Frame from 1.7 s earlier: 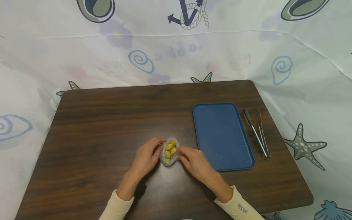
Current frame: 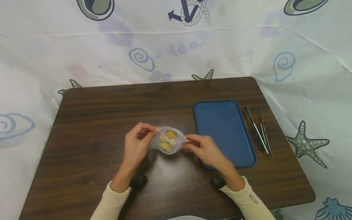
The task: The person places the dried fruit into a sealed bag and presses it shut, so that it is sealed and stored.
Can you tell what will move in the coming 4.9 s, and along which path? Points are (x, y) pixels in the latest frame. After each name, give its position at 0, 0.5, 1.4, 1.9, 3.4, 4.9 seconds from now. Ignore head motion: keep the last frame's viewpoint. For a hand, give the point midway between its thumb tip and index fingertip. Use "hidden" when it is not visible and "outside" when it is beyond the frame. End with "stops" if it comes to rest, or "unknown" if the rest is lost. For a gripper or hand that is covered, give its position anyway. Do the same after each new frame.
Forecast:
clear zip bag of yellow dried fruit: (170, 140) (167, 135) (174, 139) (170, 134) (173, 153) (173, 153)
left hand: (152, 131) (144, 122) (156, 128) (145, 129) (153, 142) (158, 144)
right hand: (178, 143) (182, 144) (181, 134) (179, 132) (182, 140) (176, 141)

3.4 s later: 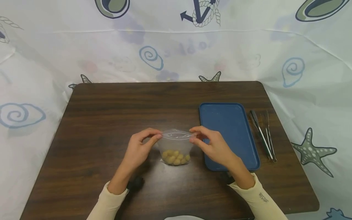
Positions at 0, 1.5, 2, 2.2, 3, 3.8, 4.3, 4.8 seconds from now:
left hand: (158, 136) (163, 139) (166, 137) (167, 138) (171, 140) (169, 144) (164, 146) (158, 147)
right hand: (186, 137) (180, 137) (179, 138) (179, 139) (175, 140) (177, 144) (184, 145) (189, 145)

